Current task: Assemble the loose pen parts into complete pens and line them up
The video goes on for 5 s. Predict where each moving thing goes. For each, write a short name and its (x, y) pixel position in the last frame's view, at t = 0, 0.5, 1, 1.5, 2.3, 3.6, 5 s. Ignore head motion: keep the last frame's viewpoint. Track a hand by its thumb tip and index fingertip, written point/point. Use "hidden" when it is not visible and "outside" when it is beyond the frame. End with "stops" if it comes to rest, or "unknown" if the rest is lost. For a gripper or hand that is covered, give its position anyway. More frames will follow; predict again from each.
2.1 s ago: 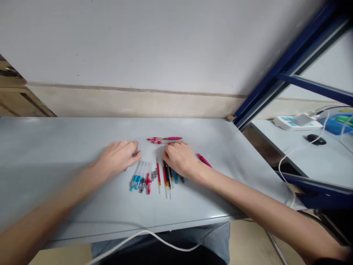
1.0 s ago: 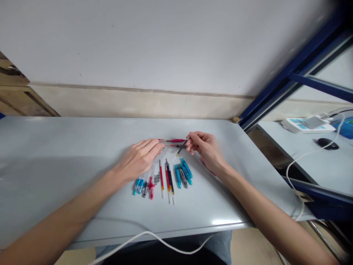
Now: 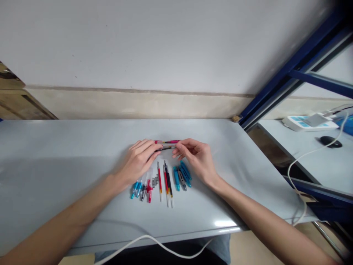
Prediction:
clear pen barrel with grey tip: (158, 150) (158, 151) (148, 151) (150, 153) (151, 155) (128, 160) (124, 161)
black ink refill: (167, 148) (166, 149) (153, 147) (156, 148) (158, 151) hidden hidden
red pen grip section: (208, 167) (208, 167) (208, 167) (208, 167) (208, 167) (208, 167) (171, 152)
left hand: (160, 151)/(164, 149) (162, 154)/(165, 151) (154, 147)/(155, 152) (155, 149)/(155, 155) (157, 153)/(157, 157) (166, 160)/(162, 166) (159, 156)/(160, 160)
right hand: (178, 143)/(176, 148) (173, 144)/(177, 156) (154, 187)/(154, 177) (153, 187)/(154, 181) (173, 149)/(175, 146) (166, 158)/(170, 169) (176, 147)/(171, 150)

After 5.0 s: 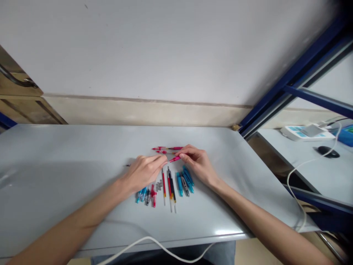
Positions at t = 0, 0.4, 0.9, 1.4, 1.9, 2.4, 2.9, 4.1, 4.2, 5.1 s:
clear pen barrel with grey tip: (130, 166) (133, 165) (135, 163) hidden hidden hidden (167, 159) (162, 154) (162, 154) (167, 157)
left hand: (163, 162)/(164, 166) (164, 163)/(167, 166) (168, 163)/(172, 152) (162, 160)/(175, 149) (169, 164)/(170, 162) (168, 160)/(165, 161) (162, 161)/(168, 158) stops
right hand: (179, 154)/(175, 156) (179, 156)/(180, 163) (180, 161)/(176, 161) (182, 160)/(175, 161) (182, 156)/(180, 162) (182, 155)/(183, 168) (180, 157)/(178, 158) (179, 160)/(178, 159) (179, 160)/(178, 159) (180, 155)/(175, 157)

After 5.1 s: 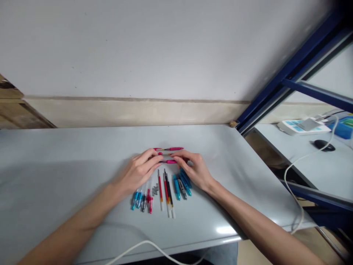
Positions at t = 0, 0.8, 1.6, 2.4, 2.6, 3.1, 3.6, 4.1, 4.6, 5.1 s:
clear pen barrel with grey tip: (161, 162) (155, 168) (153, 164) (151, 168) (155, 174) stops
red pen grip section: (172, 162) (170, 160) (175, 160) (172, 167) hidden hidden hidden (177, 171) stops
clear pen barrel with blue tip: (135, 199) (135, 199) (135, 199) (135, 199) (135, 199) (133, 190) (137, 176) (143, 164) (151, 165) (149, 164)
black ink refill: (169, 191) (169, 191) (169, 191) (169, 191) (169, 191) (171, 195) (172, 191) (186, 162) (173, 154) (170, 157)
left hand: (158, 163)/(164, 159) (157, 160)/(159, 157) (156, 161)/(158, 160) (148, 160)/(143, 166) (146, 167)/(134, 174) (142, 171)/(131, 177) (143, 157)/(137, 165) (150, 160)/(152, 160) (158, 166)/(158, 165) (157, 162)/(157, 162)
right hand: (175, 158)/(171, 159) (173, 157)/(173, 162) (176, 162)/(172, 160) (170, 169)/(172, 173) (167, 180)/(172, 183) (166, 174)/(170, 178) (169, 170)/(175, 178) (183, 148)/(183, 157) (183, 147)/(182, 151) (180, 152)/(177, 153)

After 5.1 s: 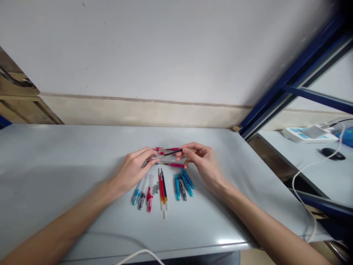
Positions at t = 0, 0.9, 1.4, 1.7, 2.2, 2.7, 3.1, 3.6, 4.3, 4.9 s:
clear pen barrel with blue tip: (151, 158) (144, 158) (140, 158) (145, 161) (145, 161) (146, 162) hidden hidden (122, 168) (122, 170)
black ink refill: (172, 153) (165, 164) (151, 151) (153, 155) (153, 156) (154, 158) (158, 159) (160, 161) (166, 165) (167, 165)
left hand: (158, 159)/(158, 160) (164, 168)/(164, 166) (150, 152)/(149, 159) (154, 155)/(153, 162) (154, 157)/(155, 162) (155, 157)/(156, 163) (156, 159)/(156, 165) (158, 161)/(157, 166) (163, 168)/(161, 170) (161, 168)/(160, 171)
right hand: (183, 148)/(180, 151) (170, 162)/(175, 176) (161, 180)/(160, 177) (155, 195)/(155, 184) (156, 190)/(155, 185) (156, 191)/(156, 188) (175, 156)/(178, 155) (173, 158)/(177, 155) (175, 161)/(177, 165) (191, 174)/(195, 178)

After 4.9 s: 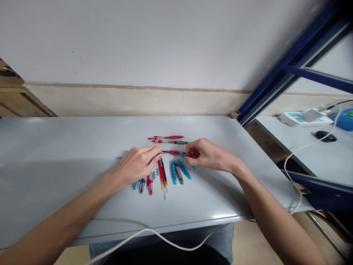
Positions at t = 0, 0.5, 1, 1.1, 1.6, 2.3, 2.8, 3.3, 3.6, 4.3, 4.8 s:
clear pen barrel with blue tip: (121, 158) (123, 157) (121, 157) (121, 157) (122, 157) (145, 151) (159, 146) (158, 145) (161, 147) (156, 146) (156, 147)
blue pen grip section: (186, 158) (177, 153) (173, 148) (171, 149) (169, 148) (168, 144) (169, 146) (175, 143) (175, 146) stops
left hand: (160, 155)/(159, 158) (162, 157)/(161, 162) (160, 155)/(160, 159) (160, 154)/(161, 158) (159, 153)/(157, 158) (149, 149)/(166, 139) (160, 149)/(163, 143) (160, 150)/(162, 145) (158, 148)/(159, 148) (158, 148)/(160, 146) (158, 150)/(158, 149)
right hand: (188, 159)/(193, 162) (178, 158)/(182, 157) (177, 146)/(173, 146) (176, 146)/(174, 146) (175, 144)/(175, 149) (173, 145)/(171, 145) (174, 141)/(177, 150) (180, 136)/(185, 150) (179, 137)/(190, 153) (181, 135)/(193, 151) (180, 139)/(191, 151)

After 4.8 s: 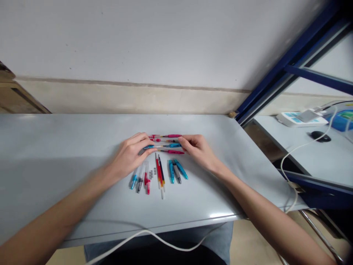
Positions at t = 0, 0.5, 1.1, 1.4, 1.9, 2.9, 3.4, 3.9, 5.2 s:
red pen grip section: (175, 152) (175, 152) (175, 152) (173, 149) (172, 145) (175, 146) (175, 146) (175, 146) hidden
blue pen grip section: (174, 145) (172, 150) (173, 152) (176, 153) (175, 153) (180, 153) (183, 153) (183, 153) hidden
clear pen barrel with blue tip: (135, 179) (135, 179) (135, 179) (135, 179) (135, 179) (135, 179) (129, 175) (125, 175) (129, 173)
left hand: (156, 149)/(155, 148) (157, 152)/(157, 152) (155, 151)/(155, 150) (153, 152)/(154, 149) (153, 151)/(153, 149) (138, 161)/(128, 164) (138, 159)/(129, 161) (138, 160)/(130, 164) (137, 160)/(130, 164)
right hand: (178, 138)/(189, 150) (174, 149)/(175, 152) (179, 156)/(179, 156) (178, 155)/(178, 154) (177, 154)/(174, 153) (159, 168)/(164, 169) (154, 158)/(159, 163) (154, 157)/(158, 162) (157, 158)/(160, 162)

